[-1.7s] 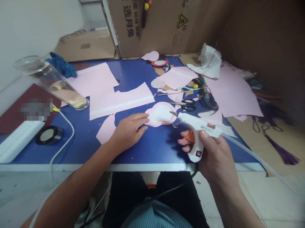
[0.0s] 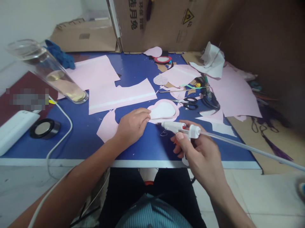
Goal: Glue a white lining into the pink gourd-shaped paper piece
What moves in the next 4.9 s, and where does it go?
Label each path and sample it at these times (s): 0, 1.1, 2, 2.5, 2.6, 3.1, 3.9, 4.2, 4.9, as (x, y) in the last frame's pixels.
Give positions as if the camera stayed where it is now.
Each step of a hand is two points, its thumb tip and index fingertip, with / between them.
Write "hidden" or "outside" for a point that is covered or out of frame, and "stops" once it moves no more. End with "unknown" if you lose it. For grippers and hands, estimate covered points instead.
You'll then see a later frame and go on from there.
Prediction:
white hot glue gun: (181, 130) (168, 124) (168, 123) (167, 123) (168, 123) (171, 124) (179, 125) (181, 126) (184, 126)
right hand: (176, 130)/(177, 125) (164, 126)/(161, 130) (164, 125)/(164, 133) (164, 126)/(164, 133) (165, 126)/(164, 132) (167, 126)/(166, 130) (174, 126)/(173, 130) (176, 126)/(175, 130) (179, 126)/(178, 128)

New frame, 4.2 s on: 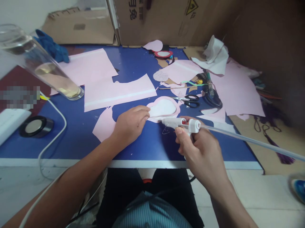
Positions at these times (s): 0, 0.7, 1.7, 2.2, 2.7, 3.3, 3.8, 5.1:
white hot glue gun: (182, 125) (185, 125) (189, 116) (203, 117) (207, 118) (205, 117) (205, 118) (211, 119)
pink gourd-shaped paper piece with white lining: (163, 108) (163, 108) (162, 109) (163, 108) (164, 107) (164, 106) (165, 107) (164, 121)
left hand: (146, 115)/(150, 119) (146, 115)/(150, 119) (144, 120)/(152, 120) (146, 124)/(156, 121) (148, 128)/(156, 130) (151, 129)/(158, 130) (143, 122)/(154, 121) (141, 121)/(148, 116)
right hand: (177, 126)/(175, 129) (180, 125)/(179, 127) (192, 113)/(181, 117) (207, 113)/(194, 115) (213, 115)/(197, 117) (210, 116)/(196, 118) (210, 116)/(198, 117) (218, 116)/(201, 119)

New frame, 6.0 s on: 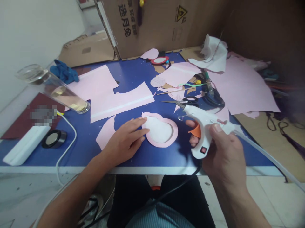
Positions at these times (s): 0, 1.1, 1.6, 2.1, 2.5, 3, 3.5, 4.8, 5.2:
pink gourd-shaped paper piece with white lining: (160, 130) (158, 131) (160, 130) (160, 130) (160, 130) (160, 130) (160, 130) (159, 130) (153, 130)
left hand: (141, 136)/(149, 130) (143, 127)/(154, 119) (158, 133)/(163, 121) (164, 137)/(170, 123) (167, 141)/(174, 126) (168, 143)/(177, 131) (168, 141)/(174, 125) (150, 137)/(164, 127) (158, 147)/(161, 136)
right hand: (210, 120)/(199, 125) (208, 121)/(196, 121) (209, 120)/(195, 121) (209, 121)/(197, 121) (208, 120)/(197, 122) (208, 120)/(197, 121) (208, 121)/(197, 121) (210, 121)/(197, 122) (207, 126)/(197, 127)

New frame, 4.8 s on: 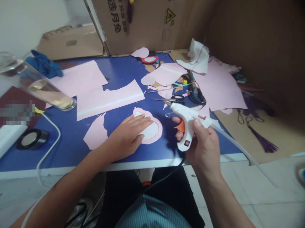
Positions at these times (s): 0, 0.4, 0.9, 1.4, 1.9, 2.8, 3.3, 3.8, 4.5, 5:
white hot glue gun: (189, 118) (188, 122) (187, 122) (185, 122) (185, 122) (185, 123) (183, 123) (182, 123) (183, 123) (184, 132)
pink gourd-shaped paper piece with white lining: (148, 127) (143, 126) (140, 125) (140, 125) (140, 125) (141, 124) (141, 125) (141, 125) (141, 123) (140, 122)
left hand: (140, 133)/(153, 124) (147, 142)/(150, 132) (144, 142)/(147, 139) (143, 139)/(146, 139) (145, 139)/(151, 135) (146, 138)/(151, 138) (139, 140)/(146, 140) (143, 141)/(148, 141) (149, 138)/(152, 129) (145, 134)/(151, 134)
right hand: (192, 116)/(182, 117) (190, 121)/(182, 122) (188, 121)/(182, 121) (185, 121)/(179, 119) (184, 121)/(180, 121) (185, 123)/(180, 120) (183, 123)/(179, 121) (181, 124)/(179, 122) (182, 124)/(179, 121) (181, 135)/(179, 131)

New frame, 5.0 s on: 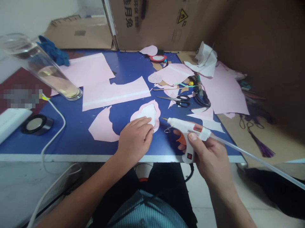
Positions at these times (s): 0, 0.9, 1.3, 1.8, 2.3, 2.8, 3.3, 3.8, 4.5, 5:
white hot glue gun: (189, 130) (182, 131) (180, 130) (179, 130) (179, 131) (179, 131) (177, 136) (172, 139) (193, 125) (174, 115)
right hand: (186, 132)/(182, 129) (178, 130)/(174, 134) (175, 129)/(172, 137) (174, 130)/(171, 137) (174, 132)/(171, 138) (174, 134)/(170, 139) (172, 139)/(171, 148) (169, 143)/(165, 145) (193, 125)/(182, 129) (170, 114)/(166, 112)

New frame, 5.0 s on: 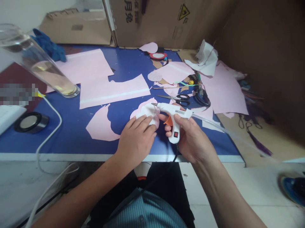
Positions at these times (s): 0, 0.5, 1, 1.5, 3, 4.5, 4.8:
white hot glue gun: (174, 114) (172, 108) (172, 111) (172, 111) (191, 113) (190, 117) (188, 118)
left hand: (154, 132)/(158, 128) (155, 134)/(156, 129) (154, 138)/(156, 129) (156, 142)/(156, 131) (152, 121)/(158, 118) (146, 120)/(153, 114) (133, 113)/(141, 107)
right hand: (170, 113)/(166, 111) (167, 107)/(164, 109) (166, 110)/(165, 110) (166, 111)/(164, 111) (188, 114)/(184, 111) (186, 118)/(182, 113) (187, 119)/(182, 115)

